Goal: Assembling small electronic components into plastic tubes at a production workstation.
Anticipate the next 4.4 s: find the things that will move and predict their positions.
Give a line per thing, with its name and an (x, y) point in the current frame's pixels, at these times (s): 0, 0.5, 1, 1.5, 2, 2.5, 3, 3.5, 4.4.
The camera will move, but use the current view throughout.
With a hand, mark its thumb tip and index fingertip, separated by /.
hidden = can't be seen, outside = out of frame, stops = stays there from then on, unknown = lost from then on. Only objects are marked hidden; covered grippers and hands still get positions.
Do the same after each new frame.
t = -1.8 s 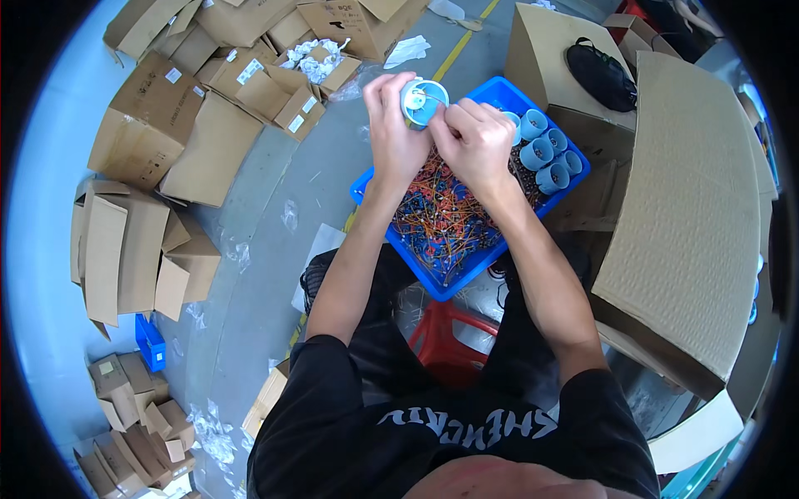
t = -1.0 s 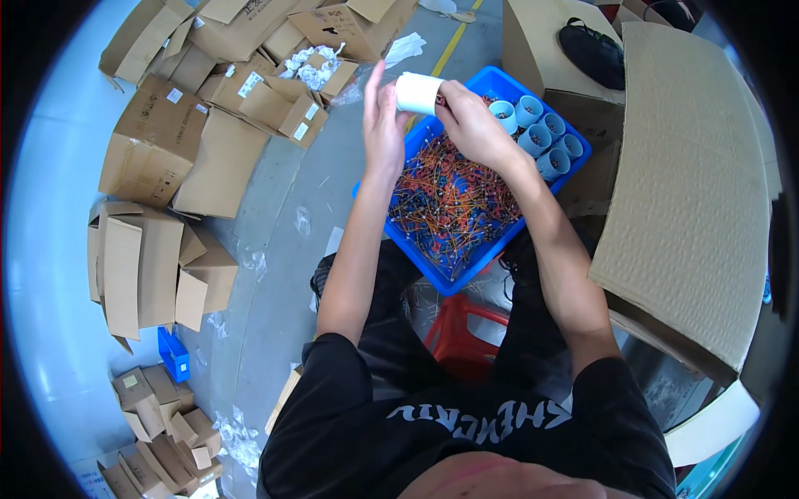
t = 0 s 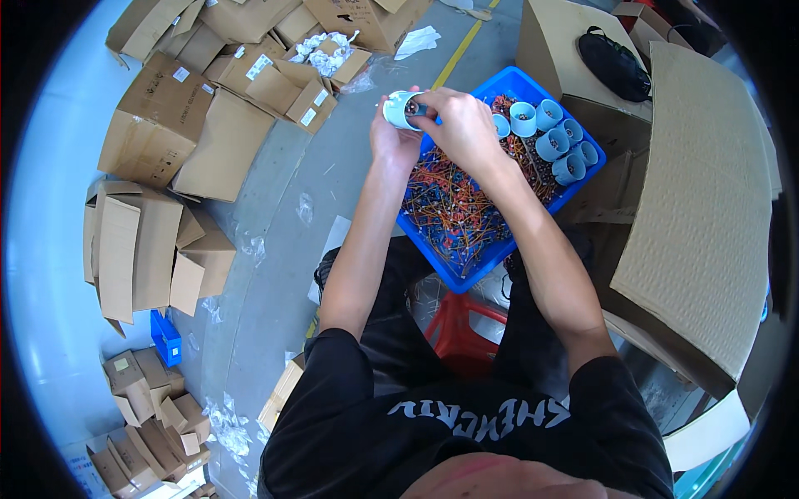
light blue plastic tube: (402, 110) (408, 114) (409, 113) (408, 114) (402, 112) (397, 117) (413, 116) (411, 119) (444, 113)
left hand: (385, 98)/(406, 87) (396, 104)/(414, 93) (396, 96)/(423, 88) (397, 101)/(418, 94) (386, 98)/(412, 91) (378, 100)/(406, 92) (395, 105)/(419, 96) (393, 108)/(416, 98) (446, 108)/(433, 95)
right hand: (418, 119)/(420, 107) (421, 122)/(421, 110) (420, 122)/(429, 116) (414, 122)/(427, 116) (411, 119)/(416, 109) (409, 127)/(419, 121) (422, 122)/(427, 117) (434, 136)/(434, 117) (446, 127)/(446, 97)

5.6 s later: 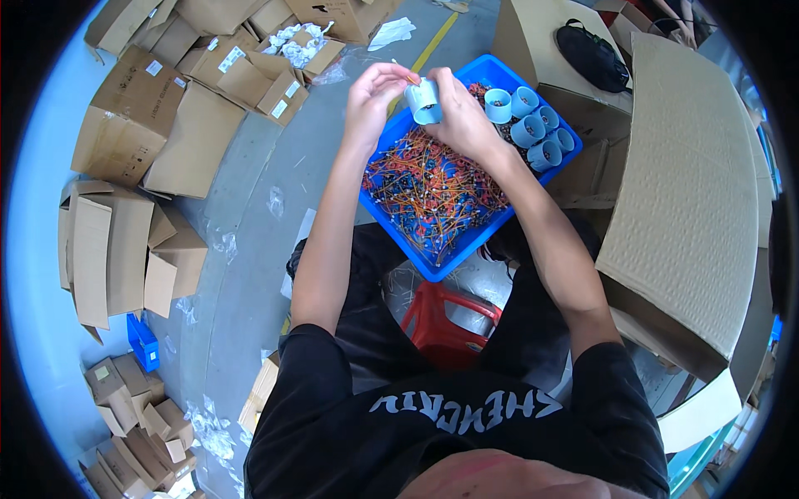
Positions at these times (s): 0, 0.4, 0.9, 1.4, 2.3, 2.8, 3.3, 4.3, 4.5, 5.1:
light blue plastic tube: (423, 101) (484, 110) (478, 136) (478, 145) stops
small wired electronic component: (426, 106) (482, 112) (479, 133) (478, 144) stops
small wired electronic component: hidden hidden hidden hidden hidden hidden hidden (436, 117) (470, 101) (443, 99)
left hand: (405, 83)/(409, 71) (466, 122)/(470, 118) (458, 119)/(455, 112) (432, 171)/(427, 157) (423, 169)/(420, 155) (412, 165)/(413, 152) (477, 138)/(475, 140) (445, 110)/(444, 119) (464, 105)/(456, 112) (439, 91)/(445, 96)
right hand: (432, 120)/(432, 81) (483, 130)/(492, 97) (478, 152)/(485, 114) (454, 438)/(454, 388) (691, 361)/(691, 340) (679, 333)/(669, 293) (681, 275)/(666, 260) (696, 333)/(694, 304) (721, 271)/(720, 244) (561, 349)/(571, 331)

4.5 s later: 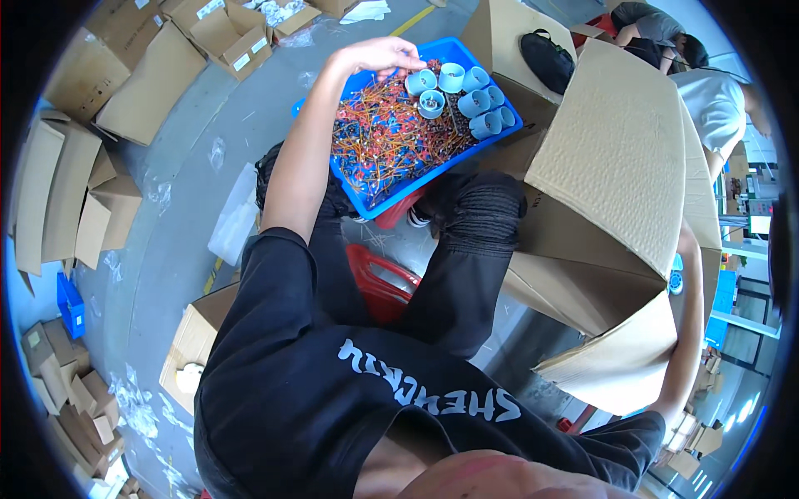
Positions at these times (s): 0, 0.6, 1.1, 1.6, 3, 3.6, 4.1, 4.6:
light blue plastic tube: hidden (435, 240) (378, 60) (396, 51) (319, 30) (335, 28) stops
small wired electronic component: (422, 65) (399, 57) (371, 16) (391, 16) (382, 28) (392, 23) (388, 24) (373, 32)
left hand: (417, 66)/(407, 73) (398, 49)/(402, 57) (375, 23)/(370, 16) (390, 27)/(384, 14) (289, 11)/(315, 5) (299, 13)/(334, 11) (309, 11)/(341, 5) (299, 15)/(338, 6)
right hand: (648, 245)/(647, 223) (495, 254)/(503, 244) (376, 26)/(365, 31) (388, 21)/(388, 20) (381, 37)/(396, 29) (387, 34)/(400, 20) (381, 34)/(394, 19) (370, 41)/(380, 25)

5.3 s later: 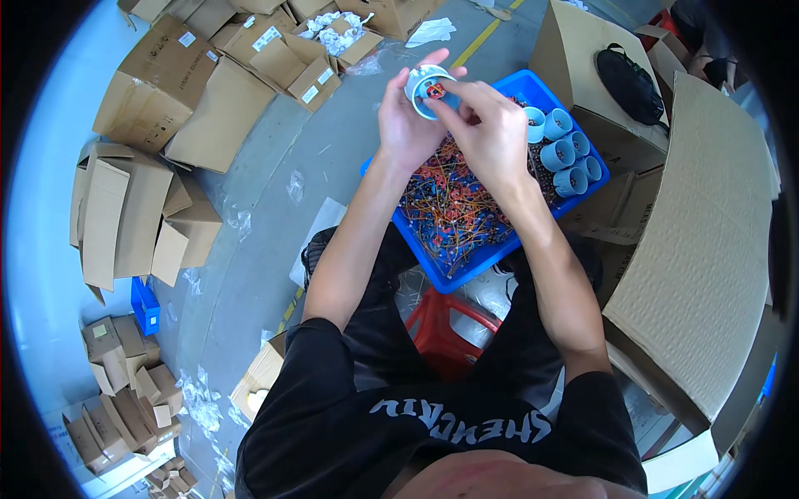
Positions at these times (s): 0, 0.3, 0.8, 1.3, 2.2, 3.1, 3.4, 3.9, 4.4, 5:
light blue plastic tube: (429, 91) (432, 96) (434, 99) (424, 102) (435, 105) (427, 106) (428, 106) (431, 105) (433, 110) (424, 108)
small wired electronic component: (434, 91) (435, 91) (435, 91) (430, 97) (441, 104) (433, 104) (437, 104) (435, 103) (440, 110) (430, 107)
left hand: (395, 69)/(446, 54) (405, 72)/(450, 60) (413, 74)/(462, 72) (402, 74)/(447, 71) (415, 78)/(457, 77) (408, 75)/(455, 81) (405, 75)/(452, 81) (405, 73)/(453, 79) (414, 80)/(458, 86) (403, 83)/(443, 82)
right hand: (437, 105)/(447, 88) (434, 105)/(445, 89) (432, 104)/(445, 90) (432, 113)/(440, 92) (443, 117)/(451, 105) (439, 117)/(444, 104) (440, 119)/(448, 107) (435, 122)/(444, 107) (444, 124)/(453, 113) (429, 123)/(437, 109)

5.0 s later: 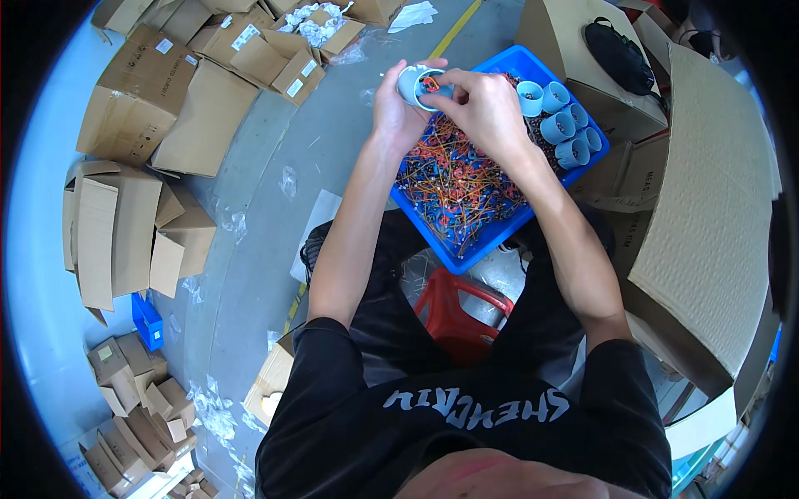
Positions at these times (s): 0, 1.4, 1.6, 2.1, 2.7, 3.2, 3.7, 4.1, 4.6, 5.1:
light blue plastic tube: (422, 87) (425, 83) (433, 87) (434, 83) (418, 87) (414, 87) (417, 89) (415, 88) (422, 92) (442, 82)
small wired electronic component: (429, 85) (438, 81) (446, 85) (448, 82) (437, 91) (432, 91) (434, 91) (433, 90) (420, 88) (433, 88)
left hand: (399, 63)/(439, 60) (396, 60)/(440, 56) (409, 63)/(453, 58) (411, 64)/(449, 55) (387, 65)/(431, 50) (385, 67)/(430, 61) (396, 69)/(431, 67) (394, 68)/(429, 64) (391, 62)/(435, 62) (445, 71)/(440, 66)
right hand: (430, 101)/(437, 87) (443, 92)/(448, 77) (448, 95)/(455, 80) (454, 96)/(459, 83) (442, 103)/(450, 92) (436, 103)/(444, 91) (436, 105)/(444, 95) (432, 103)/(438, 92) (427, 103)/(430, 58) (443, 93)/(452, 60)

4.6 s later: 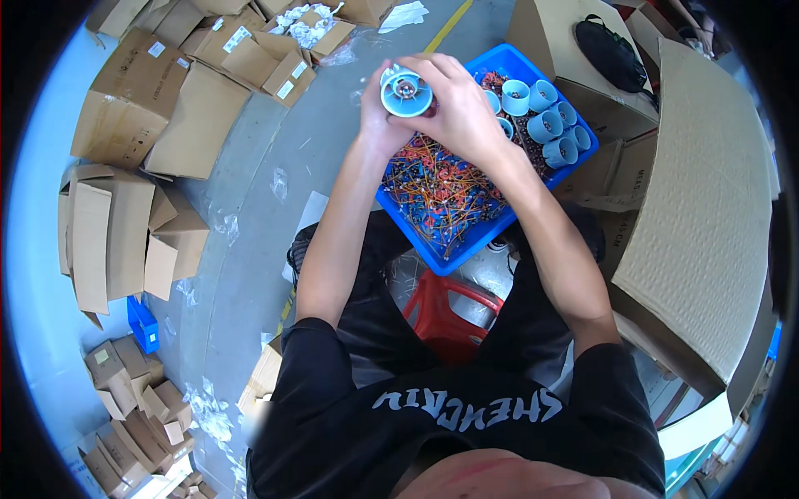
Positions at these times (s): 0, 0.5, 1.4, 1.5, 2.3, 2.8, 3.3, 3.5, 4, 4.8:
light blue plastic tube: (504, 128) (504, 128) (504, 128) (504, 128) (504, 128) (504, 128) (482, 136) (489, 135) (464, 120) (471, 176)
light blue plastic tube: (406, 92) (428, 82) (439, 92) (439, 93) (525, 143) (519, 136) (508, 141) (513, 141) (501, 144) outside
light blue plastic tube: (492, 102) (492, 102) hidden hidden hidden hidden (480, 107) (488, 108) (459, 91) (469, 139)
light blue plastic tube: (514, 97) (514, 97) (514, 97) (514, 97) (514, 97) (514, 97) (514, 97) (512, 104) (515, 115) outside
small wired electronic component: (404, 89) (418, 89) (440, 89) (441, 90) hidden hidden hidden hidden hidden hidden
left hand: (377, 63)/(420, 62) (430, 71)/(426, 66) (423, 75)/(429, 54) (425, 74)/(432, 58) (492, 111)/(493, 99) (484, 115)/(489, 106) (476, 117)/(483, 111) (483, 117)/(489, 113) (455, 105)/(460, 94) (432, 133)/(437, 122)
right hand: (411, 103)/(413, 58) (428, 93)/(436, 60) (441, 110)/(444, 71) (441, 111)/(445, 71) (518, 161)/(536, 138) (506, 142)/(531, 117) (507, 138)/(515, 128) (516, 122)/(521, 121) (512, 139)/(516, 130) outside

